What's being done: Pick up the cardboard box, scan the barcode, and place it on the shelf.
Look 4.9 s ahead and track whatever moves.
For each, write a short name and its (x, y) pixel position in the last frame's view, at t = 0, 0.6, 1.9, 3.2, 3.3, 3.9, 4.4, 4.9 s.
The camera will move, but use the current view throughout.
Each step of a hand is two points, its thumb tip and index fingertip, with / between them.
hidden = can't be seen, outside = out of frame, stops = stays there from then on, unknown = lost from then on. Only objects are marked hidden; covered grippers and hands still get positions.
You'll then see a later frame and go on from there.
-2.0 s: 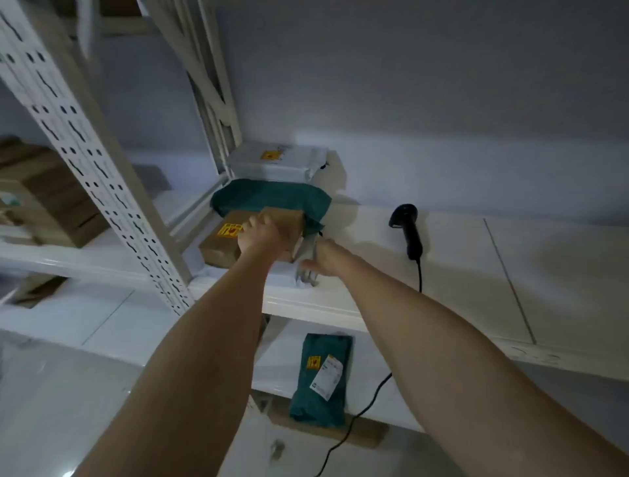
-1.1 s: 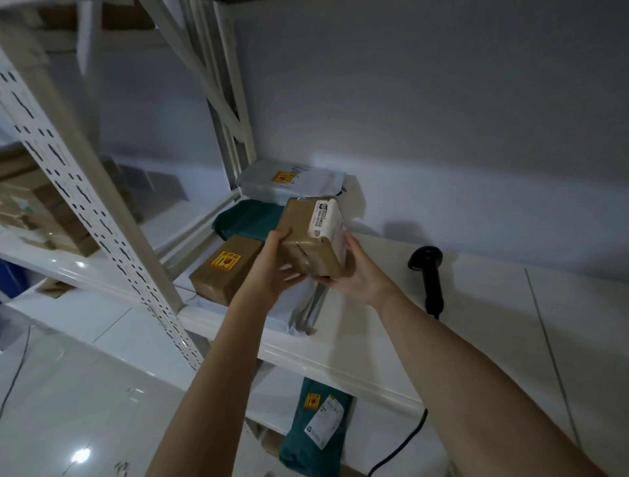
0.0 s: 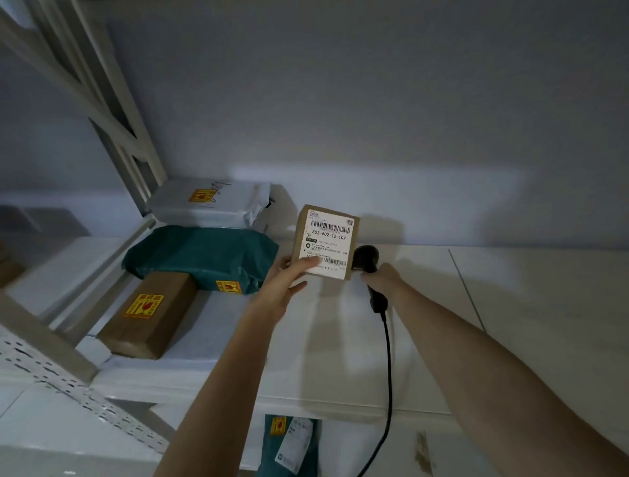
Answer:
taped cardboard box with white label: (325, 242) (319, 237) (315, 242) (282, 259) (268, 264) (71, 208) outside outside
black corded barcode scanner: (371, 276) (385, 245) (388, 280) (374, 295) stops
left hand: (317, 262)/(309, 255) (320, 252)/(304, 250) (314, 261)/(307, 261) (266, 283)/(256, 264) (236, 294)/(224, 270) outside unknown
right hand: (360, 276)/(370, 277) (368, 246)/(369, 246) (373, 266)/(379, 273) (270, 285)/(291, 239) (241, 295)/(268, 244) outside unknown

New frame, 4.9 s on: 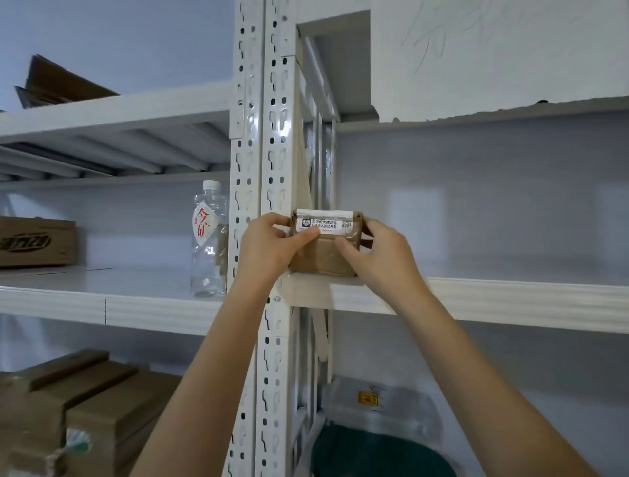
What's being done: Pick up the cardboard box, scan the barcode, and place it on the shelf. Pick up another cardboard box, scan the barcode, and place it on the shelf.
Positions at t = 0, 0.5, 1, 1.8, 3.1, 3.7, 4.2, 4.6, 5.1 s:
left hand: (319, 226)/(297, 222) (309, 226)/(281, 232) outside/(344, 462) outside outside outside outside outside outside
right hand: (338, 235)/(342, 223) (340, 246)/(352, 241) (359, 458)/(367, 443) outside outside outside outside outside outside

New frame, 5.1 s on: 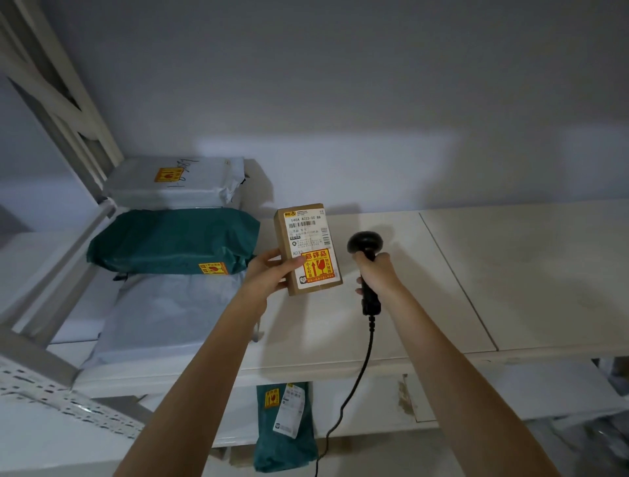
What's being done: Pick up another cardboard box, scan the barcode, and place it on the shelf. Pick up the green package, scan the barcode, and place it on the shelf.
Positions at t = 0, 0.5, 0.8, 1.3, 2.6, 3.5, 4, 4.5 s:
oblong cardboard box with yellow fragile stickers: (308, 249) (298, 255) (293, 252) (287, 248) hidden outside outside outside
black corded barcode scanner: (368, 269) (356, 277) (345, 285) stops
left hand: (303, 261)/(290, 251) (287, 258)/(275, 255) (275, 248)/(272, 252) (265, 291)/(258, 257) unknown
right hand: (354, 255)/(366, 257) (344, 264)/(359, 271) (313, 270)/(320, 232) (286, 279)/(297, 236) unknown

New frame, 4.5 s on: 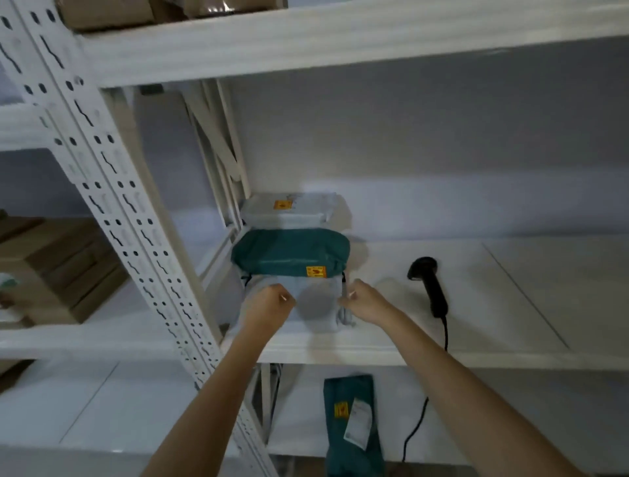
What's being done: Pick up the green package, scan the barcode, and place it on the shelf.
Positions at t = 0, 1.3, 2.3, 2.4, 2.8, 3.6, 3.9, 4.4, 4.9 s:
green plastic package: (291, 253) (289, 250) (332, 210) (341, 205) (367, 222) (375, 212) stops
black corded barcode scanner: (430, 284) (430, 284) (430, 284) (430, 284) (430, 284) (430, 282) (436, 259) (412, 250) (413, 250)
left hand: (286, 299)/(286, 311) (301, 269)/(295, 240) (325, 227)/(316, 209) (331, 215)/(322, 206) (354, 239)/(348, 239) (366, 239)/(359, 237) (366, 240)/(359, 234) (368, 242)/(357, 239) (367, 243)/(357, 240)
right hand: (337, 297)/(343, 295) (313, 268)/(321, 231) (391, 216)/(374, 227) (381, 222)/(365, 230) (380, 237)/(380, 231) (420, 285)/(422, 291) (422, 266)/(426, 264) (398, 262)/(406, 264) (400, 265)/(405, 264)

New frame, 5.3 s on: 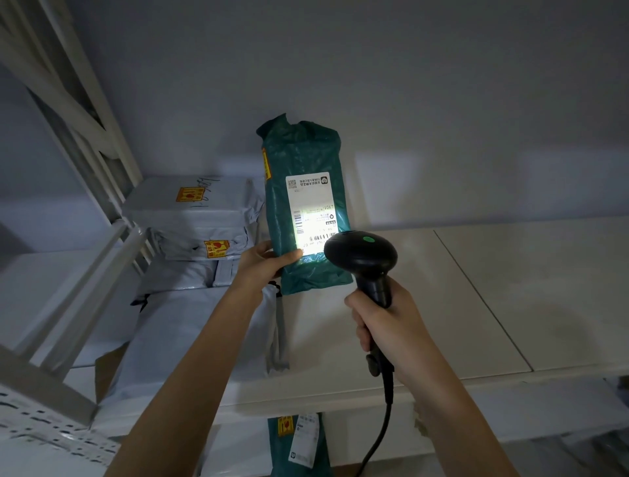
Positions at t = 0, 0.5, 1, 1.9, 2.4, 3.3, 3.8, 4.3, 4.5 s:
green plastic package: (307, 205) (306, 202) (301, 236) (301, 302) hidden hidden hidden hidden hidden
black corded barcode scanner: (370, 289) (381, 282) (368, 294) stops
left hand: (301, 254)/(289, 244) (304, 248)/(288, 240) (283, 252)/(258, 231) (276, 351)/(259, 277) unknown
right hand: (347, 301)/(359, 303) (360, 283)/(370, 285) (357, 283)/(361, 297) (337, 321)/(342, 254) unknown

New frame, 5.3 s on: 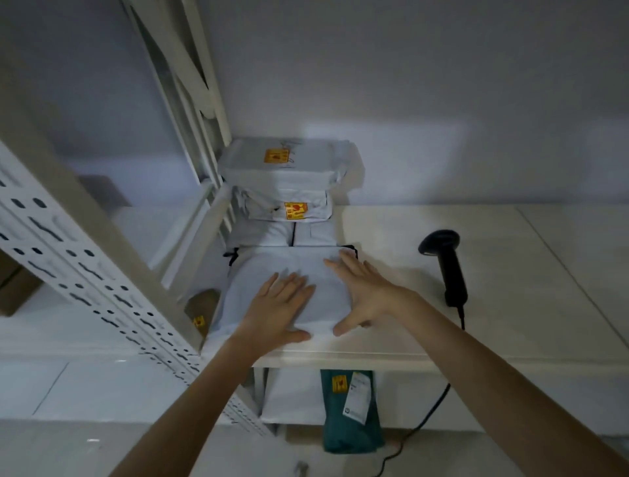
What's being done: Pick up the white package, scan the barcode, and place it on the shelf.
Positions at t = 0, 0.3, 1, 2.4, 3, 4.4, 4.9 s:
flat white plastic package: (285, 295) (282, 286) (297, 244) (416, 175) (414, 177) (394, 184) (389, 189)
black corded barcode scanner: (447, 264) (447, 264) (447, 264) (452, 265) (489, 180) (460, 190) (459, 263)
left hand: (296, 355)/(299, 300) (300, 345)/(308, 291) (301, 270)/(295, 238) (366, 228)/(359, 212) (365, 226)/(359, 210) (355, 229)/(352, 216) (351, 237)/(348, 225)
right hand: (333, 333)/(328, 256) (335, 323)/(326, 271) (395, 231)/(375, 229) (433, 270)/(435, 278) (481, 216)/(486, 209) (467, 226)/(468, 219) (444, 259)/(445, 265)

